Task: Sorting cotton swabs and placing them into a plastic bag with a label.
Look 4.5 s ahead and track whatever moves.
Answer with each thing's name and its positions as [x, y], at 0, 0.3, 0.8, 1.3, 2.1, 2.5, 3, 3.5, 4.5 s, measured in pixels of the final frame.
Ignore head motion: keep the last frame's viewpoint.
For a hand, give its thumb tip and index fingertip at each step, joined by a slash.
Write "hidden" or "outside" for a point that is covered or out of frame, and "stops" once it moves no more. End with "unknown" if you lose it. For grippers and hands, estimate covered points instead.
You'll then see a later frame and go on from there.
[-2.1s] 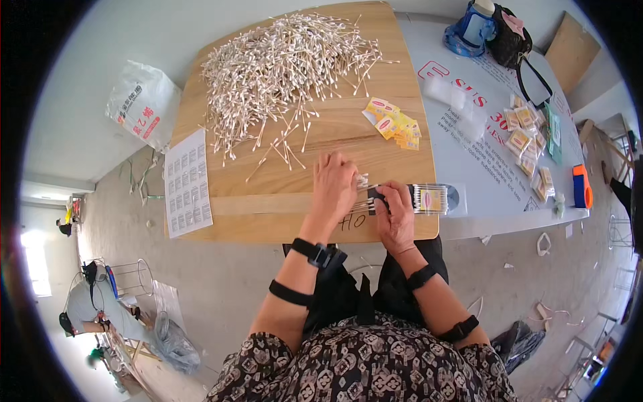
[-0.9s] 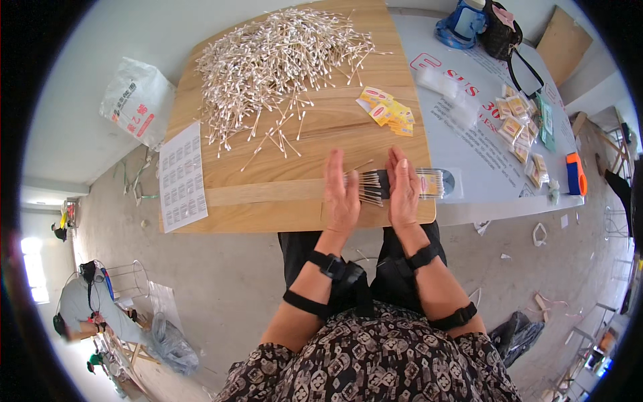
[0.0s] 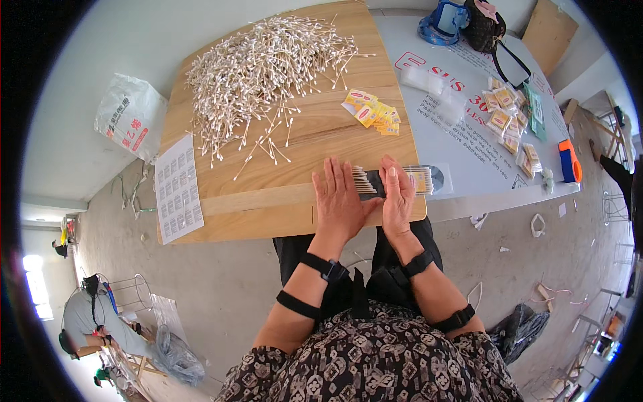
bunch of cotton swabs: [359, 180] [358, 176] [357, 183] [359, 182] [363, 183] [363, 182] [364, 180] [372, 183] [371, 183]
left hand: [379, 198]/[345, 162] [377, 187]/[340, 156] [374, 200]/[351, 168] [330, 160]/[326, 148] [350, 196]/[348, 177] [353, 197]/[348, 175] [352, 196]/[349, 171] [379, 205]/[361, 166] [380, 203]/[361, 162]
right hand: [394, 169]/[385, 158] [387, 168]/[379, 161] [386, 168]/[378, 160] [386, 161]/[375, 152] [382, 169]/[378, 158] [378, 177]/[377, 172] [377, 170]/[379, 168] [389, 167]/[390, 165] [386, 181]/[394, 156]

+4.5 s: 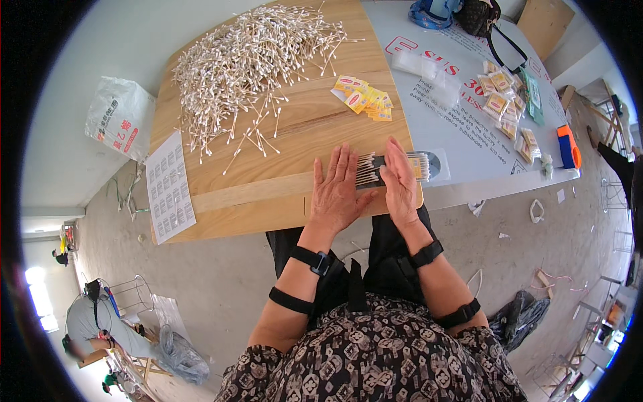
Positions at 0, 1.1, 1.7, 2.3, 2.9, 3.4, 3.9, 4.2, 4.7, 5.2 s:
clear plastic bag with yellow label: [427, 166] [427, 166] [427, 166] [420, 167] [415, 168] [410, 168] [415, 167] [419, 167] stops
bunch of cotton swabs: [364, 172] [367, 171] [371, 172] [380, 171] [389, 169] [396, 167] [408, 168] stops
bunch of cotton swabs: hidden hidden hidden hidden hidden hidden hidden [260, 136] [291, 142] [303, 165]
left hand: [374, 192]/[353, 150] [350, 156]/[335, 138] [377, 200]/[361, 160] unknown
right hand: [380, 169]/[387, 143] [390, 147]/[381, 135] [380, 186]/[375, 162] [401, 178]/[410, 147] [416, 169]/[431, 144] [420, 150]/[415, 153] [425, 149]/[419, 153] [454, 158]/[444, 160] [413, 163]/[417, 150] [343, 160]/[350, 143]

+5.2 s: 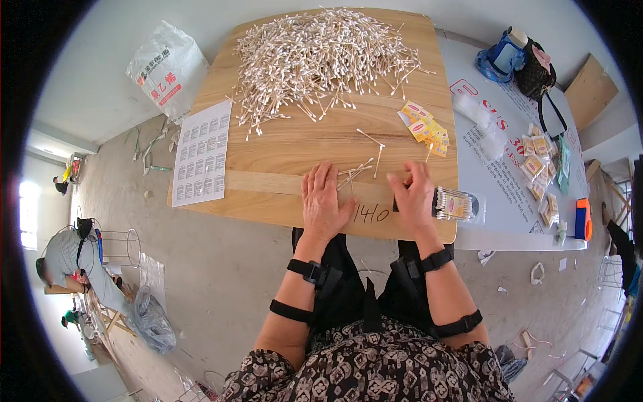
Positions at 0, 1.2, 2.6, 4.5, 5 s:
bunch of cotton swabs: [352, 174] [353, 174] [364, 183] [367, 198] [365, 195]
left hand: [351, 201]/[334, 167] [351, 197]/[338, 183] [351, 197]/[351, 189] [367, 216]/[359, 188] [353, 201]/[333, 174]
right hand: [392, 180]/[403, 166] [383, 165]/[398, 163] [385, 164]/[390, 158] [390, 199]/[393, 191] [389, 178]/[397, 169]

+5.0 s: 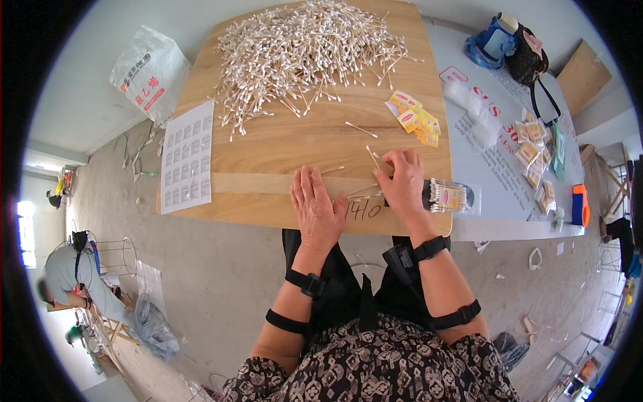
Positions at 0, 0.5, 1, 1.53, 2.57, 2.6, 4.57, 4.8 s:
bunch of cotton swabs: [356, 191] [357, 183] [362, 182] [361, 181] [359, 182] [360, 181] [369, 184] [369, 167]
left hand: [343, 197]/[322, 170] [355, 202]/[339, 172] [364, 208]/[351, 172] [364, 211]/[352, 172] [332, 141]/[328, 141] [335, 136]/[330, 137] [374, 209]/[363, 172] [383, 192]/[363, 151]
right hand: [379, 171]/[387, 162] [372, 155]/[376, 145] [373, 143]/[375, 139] [379, 163]/[381, 161] [379, 169]/[382, 168] [380, 170]/[383, 168] [385, 157]/[382, 144] [404, 152]/[399, 139]

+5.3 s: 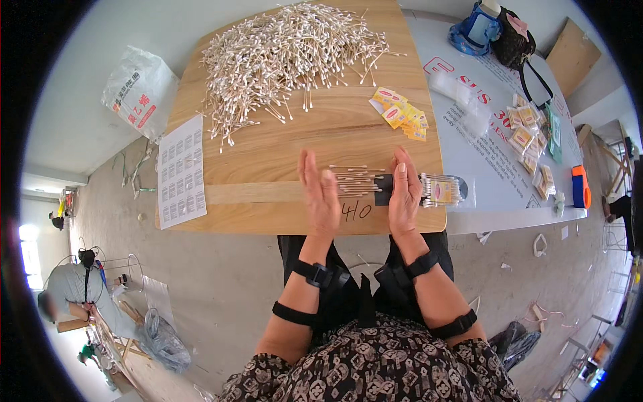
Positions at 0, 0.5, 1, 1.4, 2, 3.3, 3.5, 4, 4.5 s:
bunch of cotton swabs: [356, 181] [360, 182] [364, 182] [368, 182] hidden [373, 187] [373, 187] [375, 190] [377, 190]
left hand: [342, 175]/[320, 151] [323, 165]/[326, 148] [356, 197]/[357, 161] [375, 205]/[361, 165] unknown
right hand: [402, 162]/[394, 148] [393, 155]/[382, 145] [378, 195]/[373, 166] [379, 194]/[375, 172] [383, 180]/[388, 158] [387, 180]/[390, 160] [385, 173]/[385, 153] [385, 200]/[381, 177] [386, 200]/[383, 183]

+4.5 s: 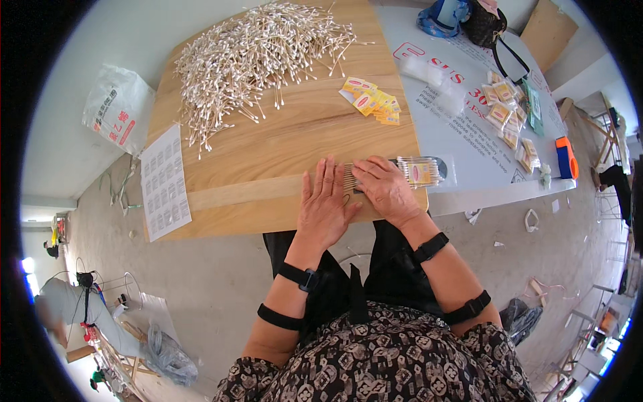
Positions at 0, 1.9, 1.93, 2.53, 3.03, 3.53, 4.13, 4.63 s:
bunch of cotton swabs: [350, 179] [406, 171] [407, 170] [412, 171] stops
handful of loose cotton swabs: hidden hidden hidden [236, 98] [262, 98] [235, 83] [230, 82] [276, 132]
left hand: [357, 203]/[338, 165] [381, 159]/[379, 143] [385, 160]/[383, 144] [256, 102]/[233, 97] [286, 111]/[267, 91] [256, 100]/[253, 89] [260, 98]/[247, 79] [300, 134]/[288, 116]
right hand: [361, 188]/[356, 172] [428, 155]/[415, 156] [427, 156]/[414, 156] [442, 184]/[451, 168] [378, 192]/[376, 176] [369, 194]/[368, 179] stops

